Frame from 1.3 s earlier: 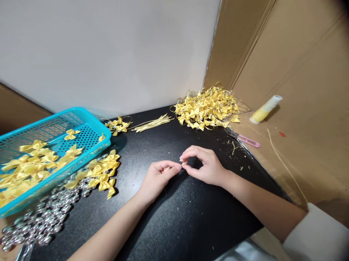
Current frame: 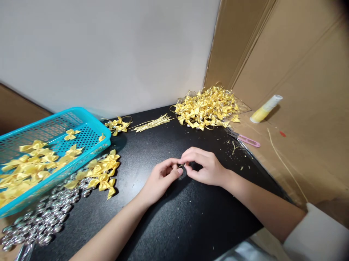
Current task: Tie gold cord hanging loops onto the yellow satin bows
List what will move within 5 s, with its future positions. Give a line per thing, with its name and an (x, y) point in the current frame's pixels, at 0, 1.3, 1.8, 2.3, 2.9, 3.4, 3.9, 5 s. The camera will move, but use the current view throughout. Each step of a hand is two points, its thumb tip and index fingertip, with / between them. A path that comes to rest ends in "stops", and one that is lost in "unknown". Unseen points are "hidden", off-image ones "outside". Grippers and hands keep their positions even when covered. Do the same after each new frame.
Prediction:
gold cord: (182, 165) (184, 166) (183, 165) (181, 161) (173, 153) (179, 160) (184, 163) (186, 165)
pink thread snips: (244, 139) (244, 139) (244, 139) (244, 139) (244, 139) (244, 139) (249, 138) (202, 184)
left hand: (184, 169)/(185, 168) (182, 168)/(180, 173) (182, 170)/(181, 174) (181, 165)/(179, 170) (171, 159)/(171, 164) (176, 163)/(175, 170) (180, 167)/(178, 173) (182, 170)/(182, 175)
right hand: (189, 163)/(181, 166) (186, 166)/(180, 161) (189, 162)/(183, 161) (194, 152)/(191, 152) (174, 186)/(168, 198) (227, 137)/(231, 134) (237, 136)/(240, 136) (201, 172)/(199, 176)

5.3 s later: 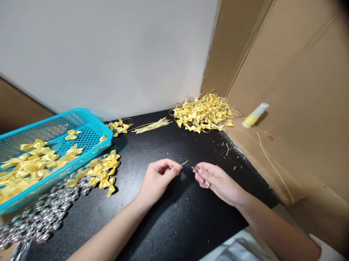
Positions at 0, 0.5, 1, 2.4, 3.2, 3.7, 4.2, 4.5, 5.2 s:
gold cord: (184, 163) (184, 164) (166, 148) (216, 226) (206, 175) (197, 174) (189, 174) (189, 174) (179, 165)
pink thread snips: (200, 173) (201, 173) (250, 145) (252, 147) stops
yellow satin bow: hidden hidden hidden hidden (111, 189) (169, 166) (178, 163) (174, 162) (175, 163)
left hand: (181, 167)/(179, 173) (181, 168)/(179, 173) (164, 154)/(164, 158) (216, 228)/(213, 231) (117, 187)/(111, 195) (167, 165)/(166, 174) (179, 164)/(177, 160) (174, 164)/(168, 157) (175, 167)/(173, 161)
right hand: (197, 169)/(196, 175) (198, 170)/(196, 175) (247, 143)/(249, 145) (184, 186)/(182, 189) (200, 148)/(200, 148) (174, 167)/(175, 171) (179, 163)/(179, 166) (182, 160)/(181, 163) (181, 166)/(179, 170)

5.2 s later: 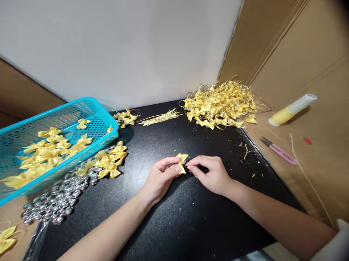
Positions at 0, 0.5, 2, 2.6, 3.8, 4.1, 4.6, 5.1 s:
gold cord: (187, 165) hidden hidden hidden (200, 179) (201, 182) (208, 157) (181, 169)
yellow satin bow: (182, 163) (184, 166) (184, 167) (186, 170) (186, 174) (190, 171) (189, 169) (164, 165)
left hand: (182, 168)/(180, 161) (183, 171)/(182, 161) (183, 172)/(182, 162) (185, 174)/(184, 165) (188, 173)/(190, 162) (191, 176)/(193, 164) (188, 173)/(194, 165) (132, 171)/(132, 163)
right hand: (189, 167)/(186, 171) (189, 167)/(187, 173) (190, 167)/(186, 172) (186, 170)/(186, 175) (187, 168)/(186, 170) (193, 160)/(194, 165) (231, 134)/(230, 138) (192, 171)/(193, 171)

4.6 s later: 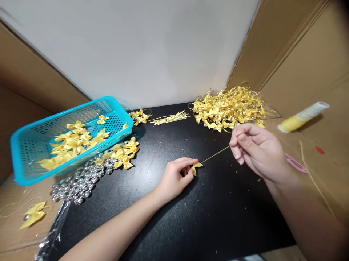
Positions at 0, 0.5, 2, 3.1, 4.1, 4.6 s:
gold cord: (215, 154) (188, 165) (194, 167) hidden (186, 155) hidden
yellow satin bow: (195, 167) (173, 160) hidden hidden (194, 169) (196, 174)
left hand: (194, 171)/(200, 164) (142, 165)/(143, 158) (194, 163)/(192, 158) (194, 165)/(199, 162) (168, 141)/(170, 140) (199, 168)/(203, 169)
right hand: (238, 134)/(237, 139) (199, 167)/(200, 168) (194, 168)/(194, 168) (196, 163)/(198, 161) (192, 167)/(190, 166) (195, 170)/(194, 173)

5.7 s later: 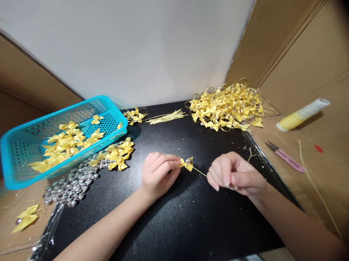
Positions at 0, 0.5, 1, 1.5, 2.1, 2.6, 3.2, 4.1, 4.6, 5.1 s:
gold cord: (200, 172) (199, 185) (204, 168) hidden hidden hidden hidden hidden hidden (194, 167)
yellow satin bow: (186, 165) (189, 165) (193, 162) (193, 161) (191, 164) stops
small silver bell: (189, 161) (193, 173) (197, 170) (195, 170) (193, 170) (193, 169) (193, 169) (193, 169) (193, 169) hidden
left hand: (179, 165)/(180, 167) (180, 167)/(184, 169) (190, 164)/(188, 167) (191, 164)/(189, 164) (189, 167)/(187, 170) stops
right hand: (230, 180)/(227, 187) (245, 235)/(248, 243) (216, 160)/(224, 179) (201, 163)/(209, 176) (199, 167)/(211, 179) (200, 167)/(209, 178) (200, 167)/(210, 178) (200, 167)/(210, 179) (200, 167)/(210, 179) (198, 169)/(205, 182)

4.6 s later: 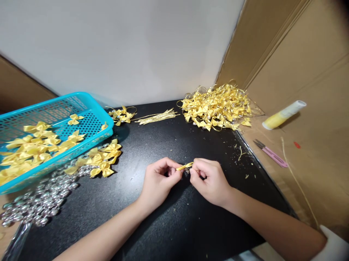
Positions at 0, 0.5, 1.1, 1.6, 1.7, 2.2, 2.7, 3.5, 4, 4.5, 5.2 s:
gold cord: hidden (188, 169) hidden hidden hidden hidden (200, 152) (188, 155) (194, 155) (194, 157) (197, 159)
yellow satin bow: (185, 167) (185, 166) (183, 164) (184, 165) (185, 165) (184, 166) (185, 161) (175, 158) (181, 165) (182, 166) (184, 174)
small silver bell: (187, 171) hidden hidden hidden hidden (184, 159) (188, 162) (171, 155) (180, 169) (183, 171) (182, 175)
left hand: (183, 170)/(181, 172) (184, 171)/(182, 174) (181, 171)/(183, 173) (180, 170)/(184, 170) (181, 170)/(184, 170) (181, 168)/(185, 168) (180, 163)/(183, 165) (172, 153)/(174, 155) (186, 172)/(183, 163) (187, 175)/(186, 163) (190, 179)/(186, 176)
right hand: (194, 169)/(204, 181) (192, 170)/(199, 184) (188, 167)/(188, 176) (182, 170)/(183, 176) (181, 170)/(185, 175) (186, 164)/(184, 166) (218, 137)/(218, 139) (199, 145)/(198, 146) (205, 140)/(204, 140) (204, 140)/(204, 140) (209, 136)/(209, 138)

